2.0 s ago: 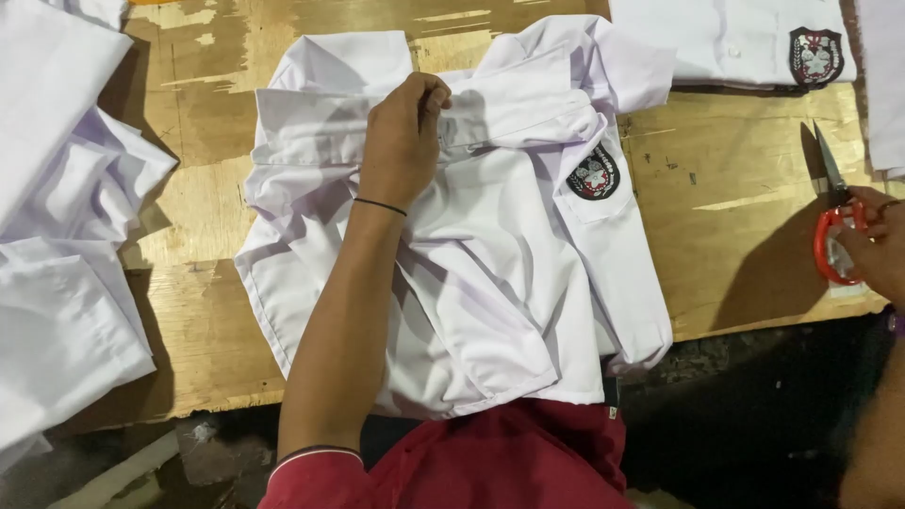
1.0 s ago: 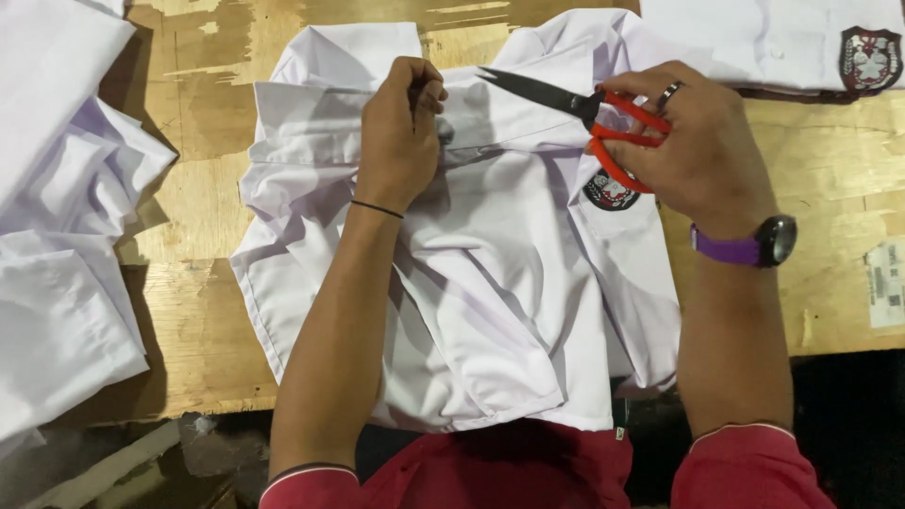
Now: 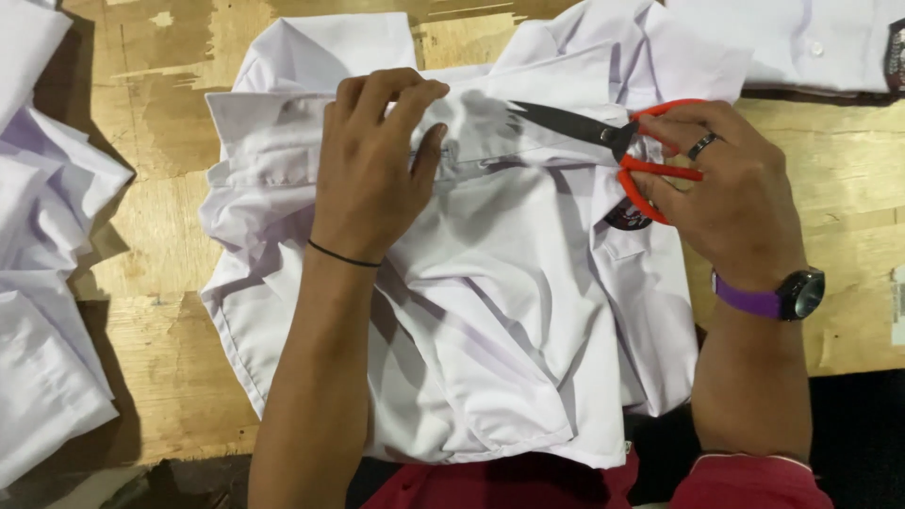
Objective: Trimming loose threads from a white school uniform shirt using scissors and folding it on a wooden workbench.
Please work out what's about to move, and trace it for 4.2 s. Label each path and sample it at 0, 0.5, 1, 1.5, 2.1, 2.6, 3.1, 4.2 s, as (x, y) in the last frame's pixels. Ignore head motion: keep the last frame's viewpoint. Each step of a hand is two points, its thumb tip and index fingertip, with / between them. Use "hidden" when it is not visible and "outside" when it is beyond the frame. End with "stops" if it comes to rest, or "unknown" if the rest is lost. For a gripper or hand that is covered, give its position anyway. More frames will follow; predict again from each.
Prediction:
red-handled scissors: (622, 140) (732, 90) (744, 80) (739, 86) (739, 159) (775, 370) (820, 371) (604, 202)
white school uniform shirt: (474, 247) (489, 252) (485, 262) (482, 263) (477, 299) (455, 293) (444, 352) (442, 247)
left hand: (429, 123)/(439, 90) (515, 163)/(542, 125) (641, 150)/(645, 91) (600, 157)/(621, 89) (329, 384)/(280, 355) (350, 458)/(356, 452) (187, 478)/(213, 497) (355, 233)/(317, 168)
right hand: (637, 172)/(644, 116) (732, 134)/(766, 71) (729, 121)/(769, 76) (735, 122)/(757, 80) (737, 146)/(750, 124) (678, 382)/(777, 361) (769, 373)/(829, 358) (597, 238)/(607, 190)

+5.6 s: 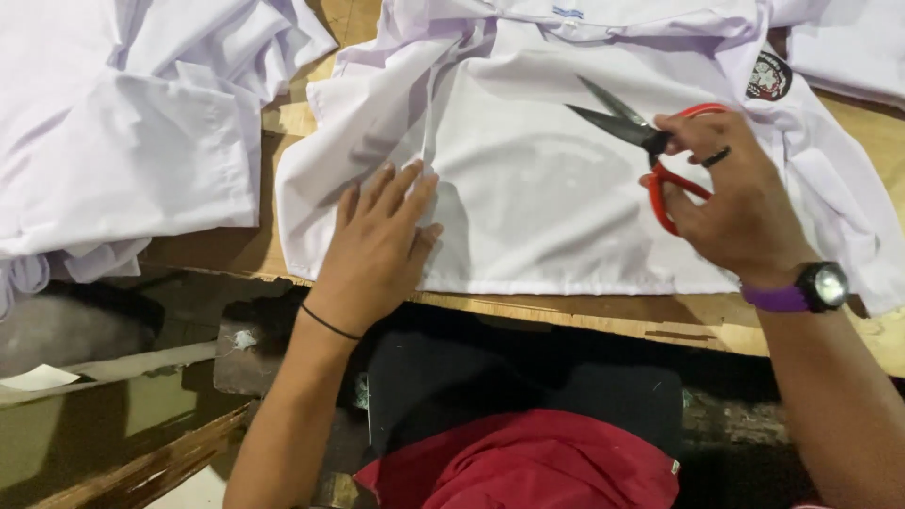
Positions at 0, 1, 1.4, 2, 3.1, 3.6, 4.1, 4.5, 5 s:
red-handled scissors: (655, 141) (579, 139) (556, 152) (554, 166) (564, 159) (564, 162) (568, 155) (576, 137) (687, 114)
white school uniform shirt: (566, 141) (585, 159) (586, 162) (588, 153) (585, 152) (586, 152) (601, 145) (592, 147) (594, 152)
left hand: (433, 231)/(434, 179) (466, 172)/(465, 141) (439, 161)/(443, 146) (415, 149)/(433, 121) (448, 174)/(455, 140) (447, 162)/(448, 156) (478, 253)/(463, 195) (472, 268)/(439, 209) (454, 254)/(429, 188)
right hand: (662, 179)/(660, 118) (595, 186)/(581, 126) (574, 180)/(565, 130) (567, 191)/(566, 143) (578, 186)/(580, 138) (580, 188)/(580, 140) (581, 183)/(583, 135) (585, 170)/(593, 123) (694, 162)/(719, 86)

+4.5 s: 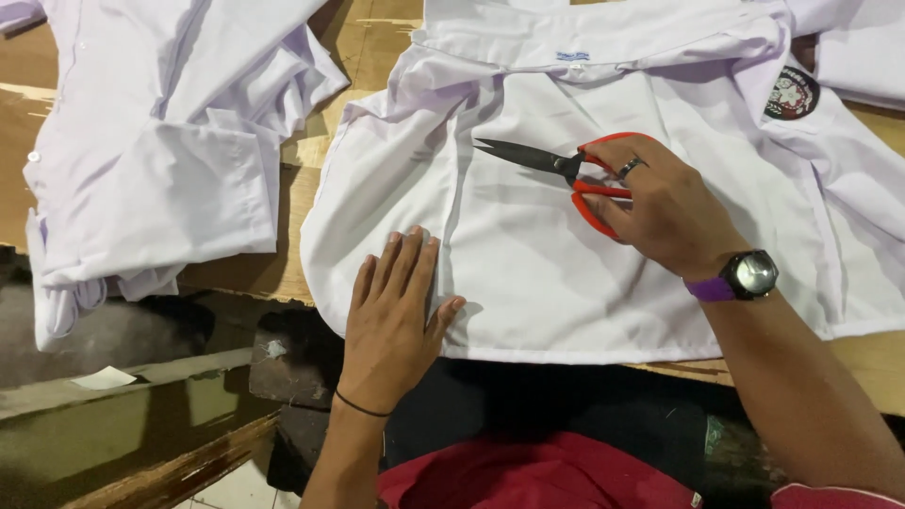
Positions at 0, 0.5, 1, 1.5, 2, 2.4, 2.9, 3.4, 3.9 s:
red-handled scissors: (570, 167) (676, 147) (858, 256) outside outside outside outside outside (890, 467)
white school uniform shirt: (587, 177) (591, 181) (583, 175) (586, 175) (619, 179) (635, 178) (624, 174) (676, 181) (676, 181)
left hand: (464, 297)/(434, 239) (449, 282)/(426, 218) (413, 226)/(408, 169) (463, 248)/(467, 192) (716, 384)/(720, 313) (799, 318)/(857, 298) (842, 295)/(855, 298) outside (835, 292)/(877, 280)
right hand: (580, 200)/(587, 153) (688, 194)/(706, 120) (862, 299)/(892, 247) outside outside outside outside outside (880, 503)/outside

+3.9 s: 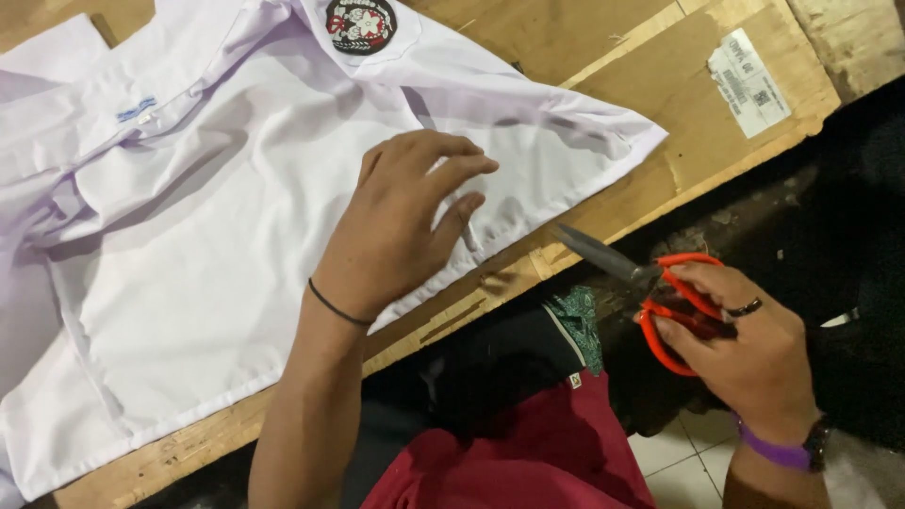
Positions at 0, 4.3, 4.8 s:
red-handled scissors: (645, 281) (390, 288) (198, 411)
white school uniform shirt: (219, 226) (156, 291) (138, 307)
left hand: (475, 196)/(488, 167) outside/(76, 504) outside
right hand: (656, 315)/(679, 273) (399, 317)/(385, 264) (241, 405)/(180, 388)

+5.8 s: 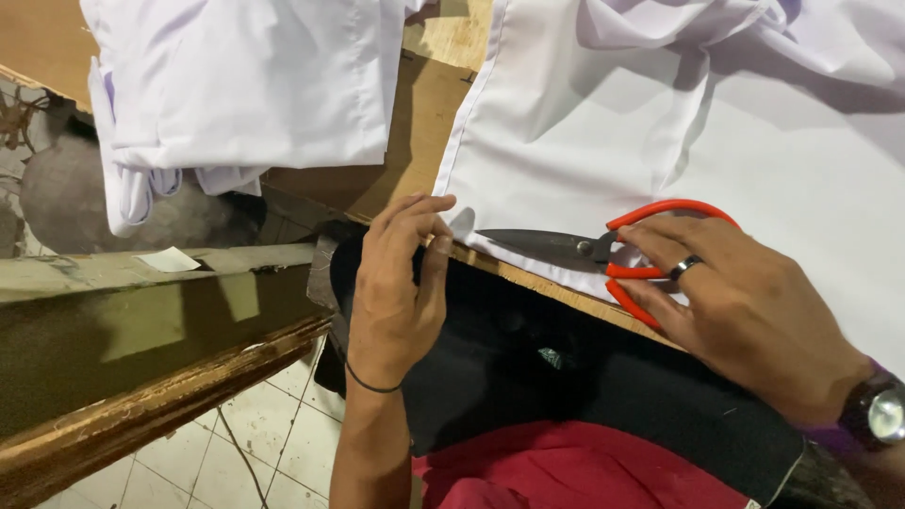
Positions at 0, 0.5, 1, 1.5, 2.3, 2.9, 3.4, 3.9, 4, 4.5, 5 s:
red-handled scissors: (601, 253) (649, 248) (592, 233) (562, 232) (585, 236) outside outside outside outside outside outside
white school uniform shirt: (778, 148) (767, 144) (767, 138) (761, 138) (788, 161) (788, 161) (788, 161) (788, 161) (788, 161) (807, 171) (803, 187)
left hand: (440, 238)/(449, 233) (349, 289)/(330, 265) (438, 237)/(443, 235) (419, 230)/(431, 224) (329, 251)/(360, 260) (541, 346)/(508, 306) (564, 361)/(554, 327) (861, 468)/(881, 382) (873, 322)/outside outside outside
right hand: (633, 284)/(629, 226) (674, 281)/(679, 223) (631, 269)/(618, 203) (600, 269)/(582, 204) (623, 277)/(619, 210) outside outside outside outside outside outside

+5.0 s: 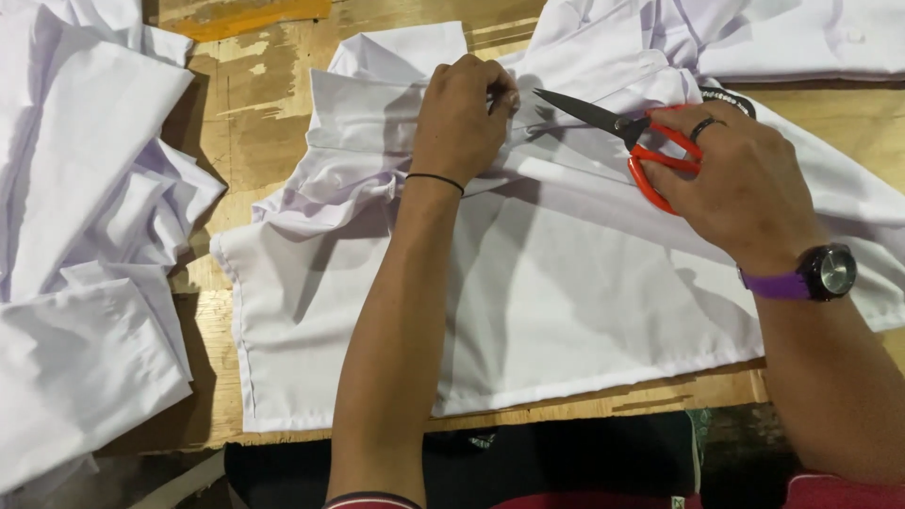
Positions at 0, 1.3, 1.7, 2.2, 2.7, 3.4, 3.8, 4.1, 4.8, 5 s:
red-handled scissors: (631, 131) (695, 87) (703, 79) (738, 83) (762, 102) (734, 107) (733, 108) (731, 115) (722, 114) (717, 114)
white school uniform shirt: (537, 240) (527, 230) (530, 236) (540, 242) (524, 253) stops
left hand: (498, 101)/(511, 104) (420, 86)/(420, 56) (445, 98)/(437, 79) (553, 74)/(586, 36) (610, 69)/(620, 40) (594, 54)/(604, 54) (610, 70)/(620, 66) (609, 69)/(616, 65) (605, 56)/(615, 55) (603, 55)/(615, 54)
right hand: (646, 162)/(658, 115) (697, 121)/(718, 76) (703, 119)/(729, 68) (747, 124)/(770, 65) (783, 145)/(797, 87) (745, 141)/(761, 92) (740, 144)/(763, 95) (736, 146)/(760, 103) (734, 146)/(757, 116) (733, 154)/(751, 112)

